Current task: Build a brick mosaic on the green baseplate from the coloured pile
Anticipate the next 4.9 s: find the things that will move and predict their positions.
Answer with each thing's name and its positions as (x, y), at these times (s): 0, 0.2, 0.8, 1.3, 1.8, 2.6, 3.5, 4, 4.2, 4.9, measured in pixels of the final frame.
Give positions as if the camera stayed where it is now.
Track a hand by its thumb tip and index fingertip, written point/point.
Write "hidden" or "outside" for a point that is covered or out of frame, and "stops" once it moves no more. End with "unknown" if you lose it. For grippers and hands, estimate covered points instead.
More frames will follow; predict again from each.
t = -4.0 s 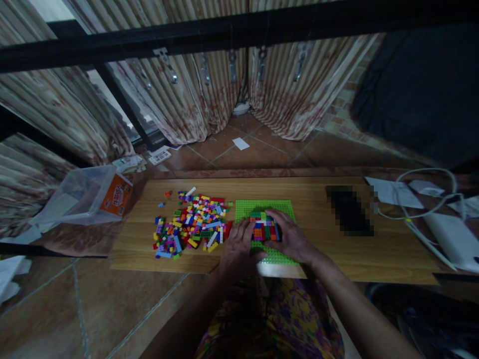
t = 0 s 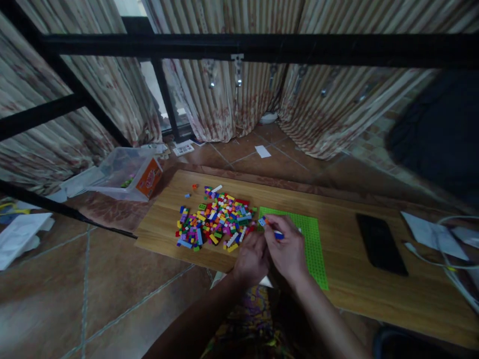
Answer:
small light blue brick: (262, 221) (277, 236) (270, 244) (268, 242) (271, 242) stops
right hand: (268, 226)/(262, 219) (283, 240)/(276, 233) (275, 249)/(271, 248) (279, 247)/(273, 251) (304, 230)/(299, 230) (295, 225)/(291, 231) (290, 248)/(282, 244) (279, 245)/(272, 247) (280, 247)/(274, 250) (301, 233)/(294, 232)

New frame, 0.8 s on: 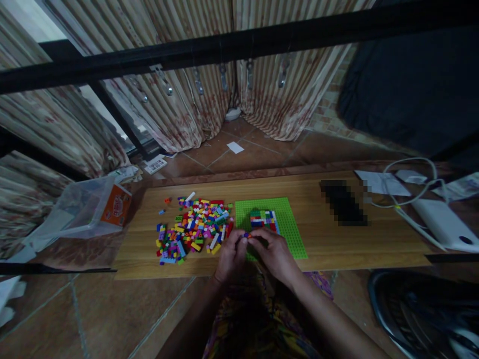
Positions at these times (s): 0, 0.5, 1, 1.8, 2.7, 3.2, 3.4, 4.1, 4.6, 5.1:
right hand: (251, 239)/(248, 239) (253, 237)/(251, 242) (274, 213)/(271, 214) (268, 211)/(266, 217) (264, 234)/(257, 232) (253, 234)/(249, 238) (254, 236)/(250, 240) (271, 217)/(267, 218) (269, 215)/(265, 215) (272, 212)/(274, 208)

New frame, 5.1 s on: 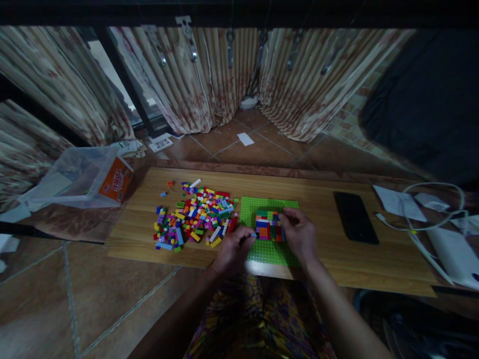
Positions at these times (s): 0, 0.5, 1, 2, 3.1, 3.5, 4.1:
right hand: (281, 214)/(282, 210) (277, 215)/(280, 210) (277, 215)/(278, 212) (288, 218)/(285, 214) (283, 223)/(281, 224) (280, 218)/(279, 222) (284, 214)/(281, 218)

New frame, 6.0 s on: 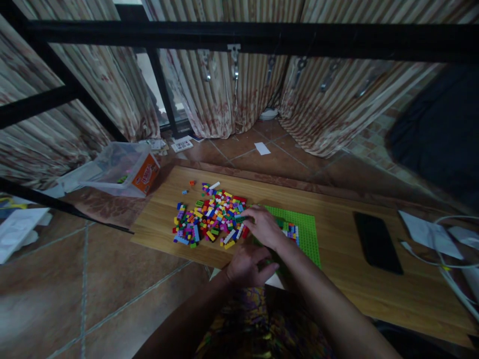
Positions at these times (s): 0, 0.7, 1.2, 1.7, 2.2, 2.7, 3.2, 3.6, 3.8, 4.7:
small green brick: (239, 215) (247, 212) (320, 241) (307, 236) (298, 225) stops
left hand: (275, 266)/(270, 268) (270, 255)/(273, 258) (269, 250)/(268, 258) (269, 249)/(267, 257) (270, 249)/(267, 256) (270, 248)/(268, 256) (270, 249)/(269, 255) (270, 249)/(271, 254) (271, 249)/(270, 256) (205, 254)/(204, 245)
right hand: (246, 220)/(239, 218) (252, 217)/(248, 212) (325, 247)/(322, 240) (308, 240)/(303, 235) (297, 231)/(294, 226) (298, 224)/(291, 225) (297, 224)/(292, 225) (296, 225)/(290, 224) (297, 225)/(290, 224) (307, 229)/(302, 227)

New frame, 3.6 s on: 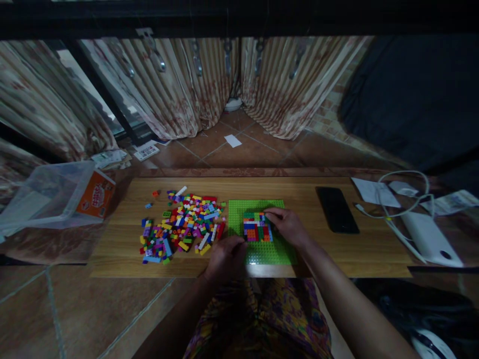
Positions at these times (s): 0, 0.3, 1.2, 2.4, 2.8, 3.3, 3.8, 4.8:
small orange brick: (156, 193) (156, 193) (156, 193) (156, 193) (153, 195) (169, 204) (244, 224) (253, 221)
left hand: (245, 245)/(247, 250) (245, 246)/(246, 252) (178, 270)/(177, 261) (184, 219)/(173, 208) (151, 201)/(154, 193) (176, 210)/(178, 206) (244, 227)/(246, 225) (248, 222)/(253, 219)
right hand: (266, 215)/(262, 214) (267, 215)/(262, 215) (276, 217)/(274, 214) (239, 268)/(235, 263) (228, 275)/(220, 275) (238, 272)/(228, 272) (262, 264)/(252, 259) (272, 261)/(263, 259)

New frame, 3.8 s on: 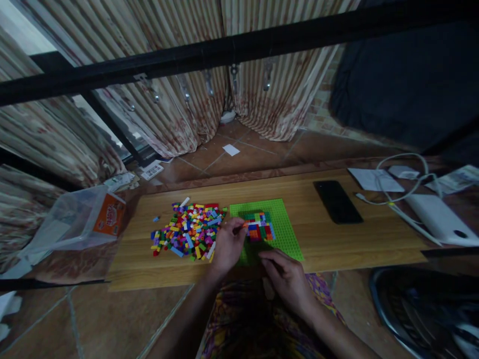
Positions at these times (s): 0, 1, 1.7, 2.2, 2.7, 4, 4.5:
small orange brick: (245, 225) (253, 221) (255, 222) (253, 222) hidden (252, 223) (252, 223)
left hand: (246, 228)/(247, 225) (248, 222)/(254, 220) (253, 224)/(252, 224) (249, 227)/(252, 218) (256, 233)/(254, 220) (203, 269)/(200, 259) (208, 262)/(206, 252)
right hand: (265, 261)/(256, 258) (275, 258)/(267, 256) (274, 258)/(267, 257) (277, 253)/(271, 250) (277, 251)/(270, 248) (248, 270)/(242, 271) (226, 253)/(218, 254)

